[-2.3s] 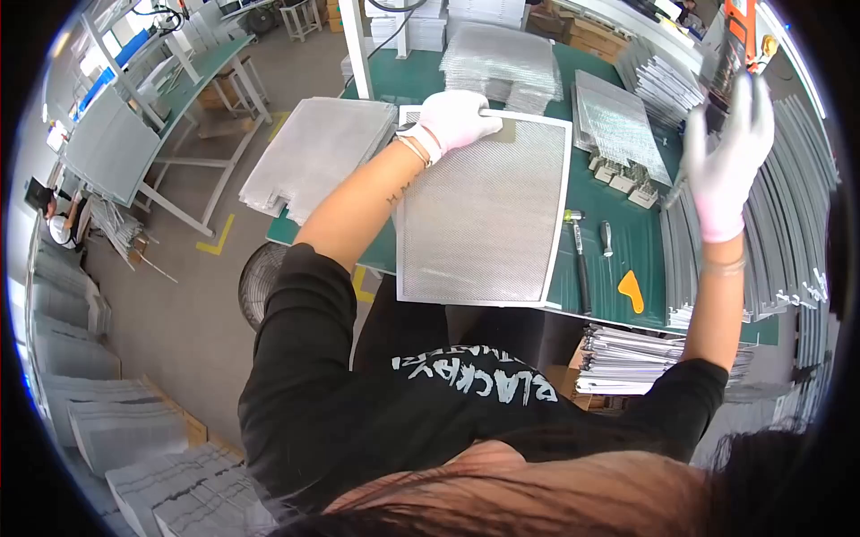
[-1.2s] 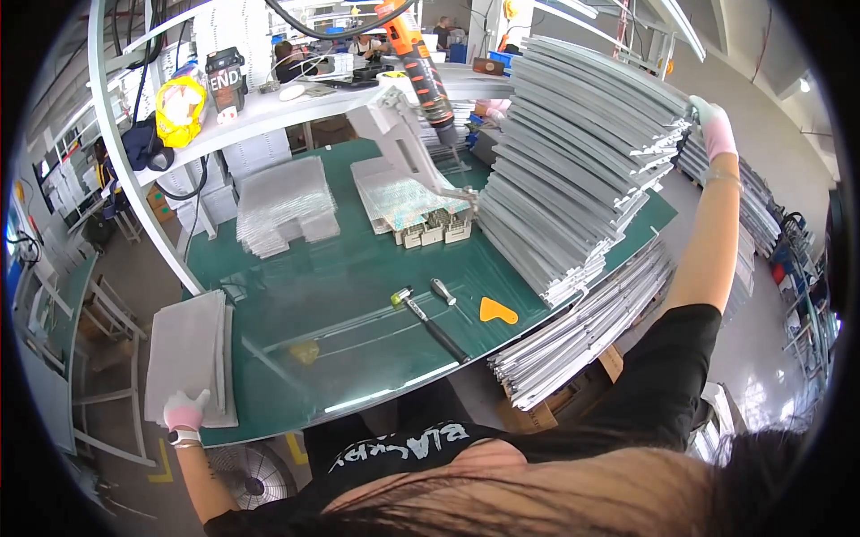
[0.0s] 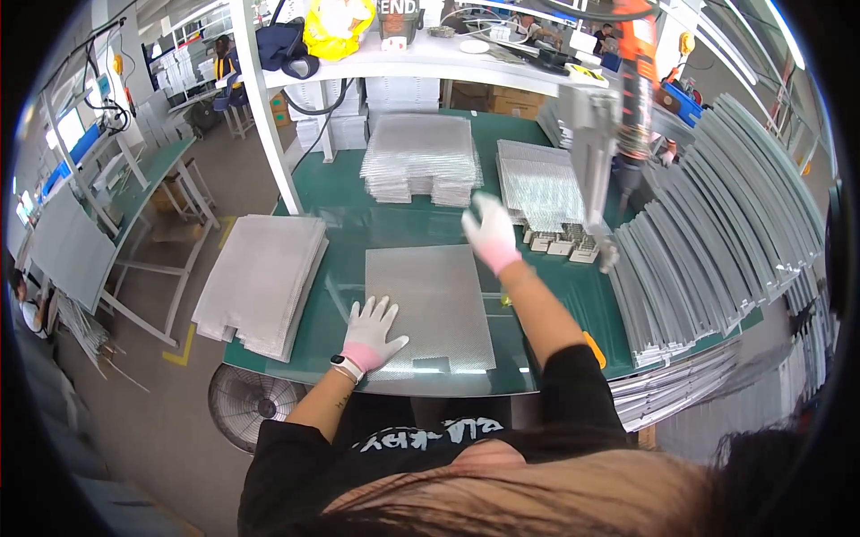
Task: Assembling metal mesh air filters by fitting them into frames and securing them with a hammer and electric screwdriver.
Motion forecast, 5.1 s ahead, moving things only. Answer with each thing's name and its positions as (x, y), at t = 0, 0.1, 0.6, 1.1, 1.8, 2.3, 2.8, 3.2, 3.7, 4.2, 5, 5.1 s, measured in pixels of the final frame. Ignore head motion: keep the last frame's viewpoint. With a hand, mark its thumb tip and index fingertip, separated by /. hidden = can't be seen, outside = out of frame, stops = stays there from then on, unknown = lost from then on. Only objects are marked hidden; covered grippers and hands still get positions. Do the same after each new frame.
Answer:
silver expanded mesh sheet: (421, 142) (421, 142) (417, 117) (428, 239) (430, 299) (428, 307) (429, 307) (429, 308) (429, 308) (429, 308) hidden hidden
silver expanded mesh sheet: (540, 181) (540, 181) (540, 181) (540, 181) (540, 181) (540, 181) (540, 181) (550, 188) (486, 171) (435, 280) (427, 306) (429, 306)
left hand: (405, 339)/(393, 304) (410, 336)/(401, 301) (406, 338)/(395, 305) (321, 292)/(343, 276) (391, 350)/(369, 327) (385, 351)/(366, 328) (383, 350)/(362, 324) (381, 357)/(388, 327) (403, 358)/(404, 335) (373, 336)/(370, 318) (400, 354)/(377, 323) (399, 354)/(378, 323)
right hand: (467, 214)/(475, 199) (484, 173)/(507, 165) (464, 110)/(473, 100) (511, 265)/(523, 245) (487, 341)/(494, 323) (476, 348)/(487, 328) (478, 347)/(488, 329) (531, 229)/(559, 220) (515, 259)/(552, 225) (501, 338)/(529, 299) (477, 339)/(493, 313) (477, 340)/(491, 315)

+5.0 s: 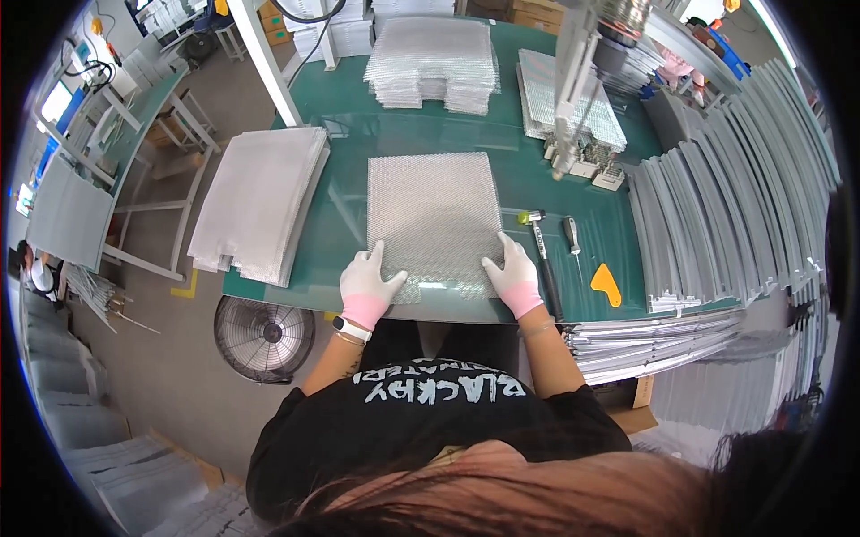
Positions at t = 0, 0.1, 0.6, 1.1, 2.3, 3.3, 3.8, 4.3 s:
silver expanded mesh sheet: (433, 224) (434, 224) (433, 217) (436, 222) (436, 243) (435, 254) stops
grey plastic latch: hidden hidden hidden hidden (451, 350) (442, 336) (441, 340) (444, 333)
left hand: (404, 275)/(379, 241) (403, 275)/(379, 242) (404, 277)/(378, 242) (405, 273)/(381, 240) (408, 318)/(417, 319) (407, 326)/(421, 334) (429, 332)/(436, 340) (442, 337)/(452, 313)
right hand: (487, 259)/(504, 231) (487, 260)/(503, 233) (486, 261)/(498, 235) (487, 260)/(499, 236) (460, 338)/(462, 334) (453, 332)/(451, 327) (468, 323)/(462, 331) (443, 344)/(438, 341)

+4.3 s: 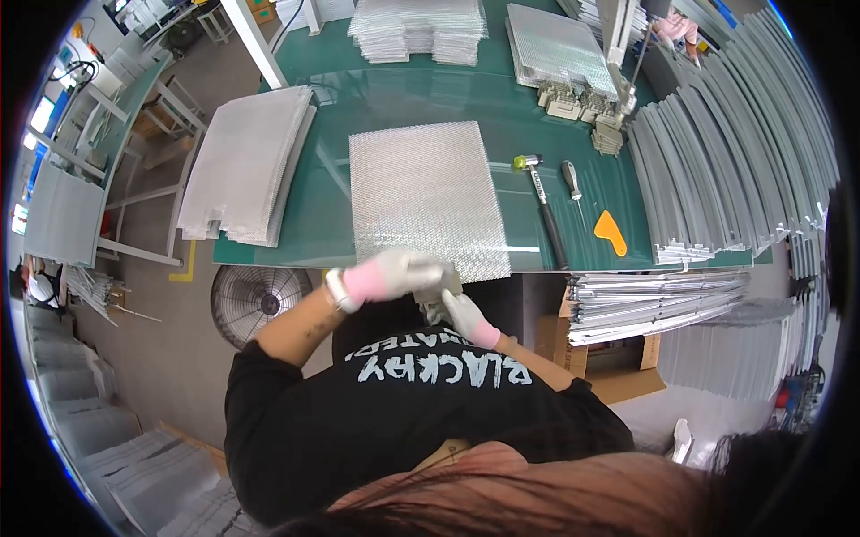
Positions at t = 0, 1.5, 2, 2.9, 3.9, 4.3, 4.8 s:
silver expanded mesh sheet: (426, 203) (443, 175) (437, 168) (437, 168) (426, 190) (417, 147) (412, 147)
grey plastic latch: (441, 286) (443, 238) (431, 226) (431, 226) (405, 253) (407, 204) (409, 199)
aluminium frame strip: hidden hidden (662, 299) (425, 269) (433, 357) (494, 335) (498, 326)
left hand: (438, 289)/(449, 265) (446, 230)/(464, 209) (460, 329)/(469, 322) (240, 229)/(291, 221) (441, 283)/(457, 278) (466, 202)/(474, 200) (473, 190)/(480, 191)
right hand: (441, 300)/(436, 297) (499, 298)/(499, 289) (604, 290)/(601, 290) (565, 276)/(550, 269) (492, 230)/(479, 231) (492, 261)/(496, 231) (489, 236)/(490, 205)

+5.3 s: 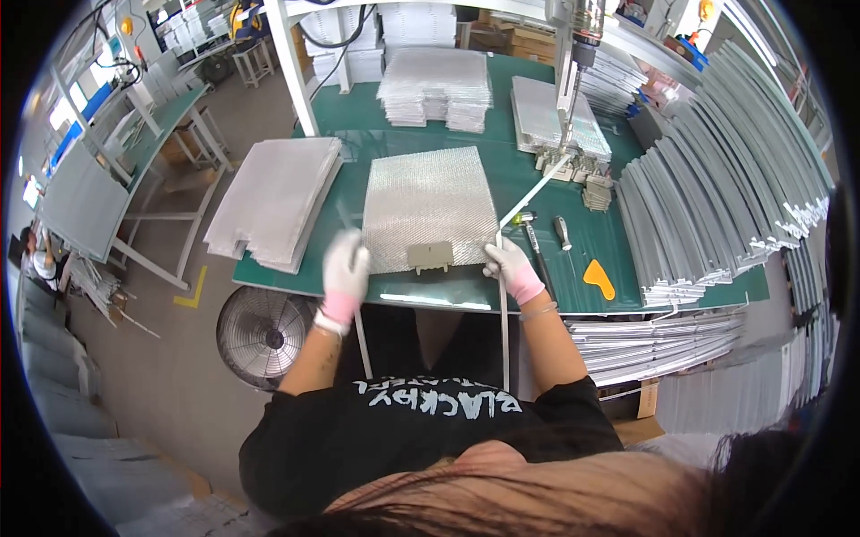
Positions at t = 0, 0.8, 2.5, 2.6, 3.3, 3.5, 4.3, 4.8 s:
silver expanded mesh sheet: (430, 209) (427, 190) (432, 57) (433, 58) (425, 151) (422, 155) (417, 216) (418, 217)
grey plastic latch: (430, 255) (426, 276) (423, 187) (422, 188) (420, 241) (415, 241) (416, 267) (418, 269)
aluminium frame strip: (505, 362) (509, 348) (416, 276) stops
left hand: (373, 257)/(384, 253) (339, 277)/(344, 248) (328, 183)/(320, 164) (330, 183)/(322, 164) (349, 231)/(351, 203) (331, 182)/(328, 156) (343, 242)/(342, 227) (383, 268)/(340, 251)
right hand: (485, 245)/(483, 246) (503, 274)/(499, 262) (520, 184)/(530, 203) (520, 184)/(530, 204) (505, 214)/(501, 191) (513, 179)/(522, 197) (493, 226)/(492, 213) (494, 229)/(494, 214)

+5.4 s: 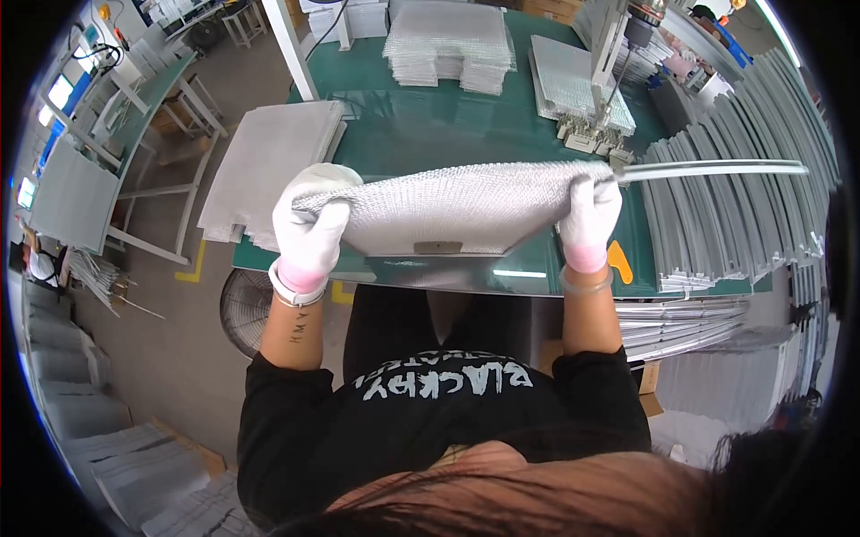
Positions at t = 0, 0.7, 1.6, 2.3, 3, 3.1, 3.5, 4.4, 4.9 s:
silver expanded mesh sheet: (450, 208) (444, 340) (431, 219) (426, 183) (429, 186) (427, 191) (424, 189) (417, 203) (424, 195)
grey plastic latch: (438, 247) (445, 260) hidden (423, 246) (424, 237) (423, 236) (423, 242) (422, 254) (425, 250)
aluminium frame strip: (435, 255) (435, 251) (589, 212) (423, 253) (424, 244) (422, 243) (422, 249) (423, 262) (426, 258)
left hand: (335, 198)/(337, 186) (415, 313)/(447, 280) (318, 222)/(316, 212) (320, 157)/(312, 137) (315, 166)/(309, 148) (318, 176)/(312, 158) stops
right hand: (567, 181)/(565, 176) (557, 367)/(559, 354) (549, 216)/(544, 206) (468, 255)/(501, 223) (534, 154)/(534, 150) (538, 157)/(544, 165) (528, 161)/(602, 117) (529, 152)/(523, 144) (557, 161)/(571, 118)

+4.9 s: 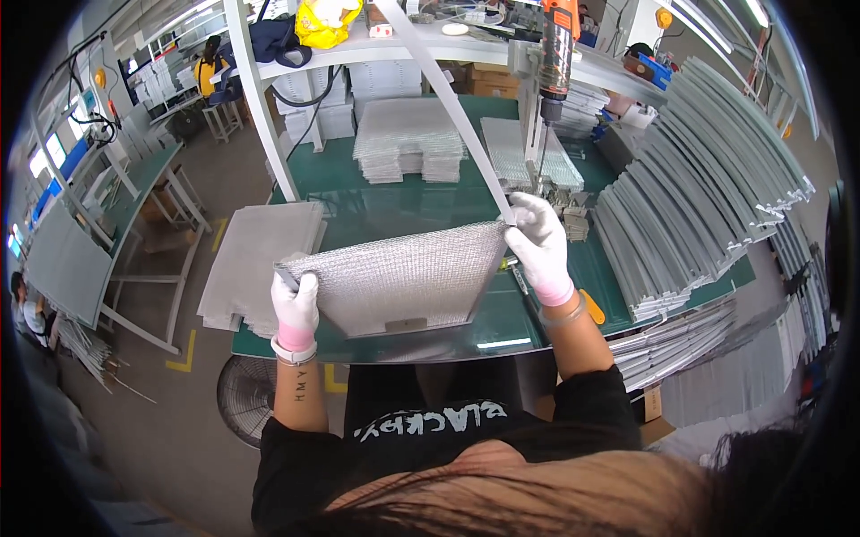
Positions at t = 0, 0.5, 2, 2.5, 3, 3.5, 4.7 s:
silver expanded mesh sheet: (399, 279) (399, 285) (385, 292) (380, 285) (381, 283) (384, 288) (393, 263)
grey plastic latch: (406, 325) (407, 325) (397, 331) (394, 332) (395, 331) (396, 333) (338, 255)
aluminium frame strip: (407, 332) (408, 332) (398, 338) (396, 338) (397, 337) (398, 340) (329, 253)
hammer with yellow-green head: (528, 298) (528, 298) (528, 298) (528, 298) (528, 298) (528, 298) (591, 269)
left hand: (308, 274)/(303, 259) (305, 276)/(300, 260) (315, 276)/(301, 260) (316, 249)/(271, 230) (296, 252)/(272, 226) (299, 257)/(282, 236) (514, 264)/(494, 250)
right hand: (504, 232)/(511, 193) (505, 237)/(509, 192) (426, 259)/(385, 247) (421, 247)/(372, 232) (419, 242)/(366, 227) (420, 248)/(378, 237) (605, 318)/(603, 274)

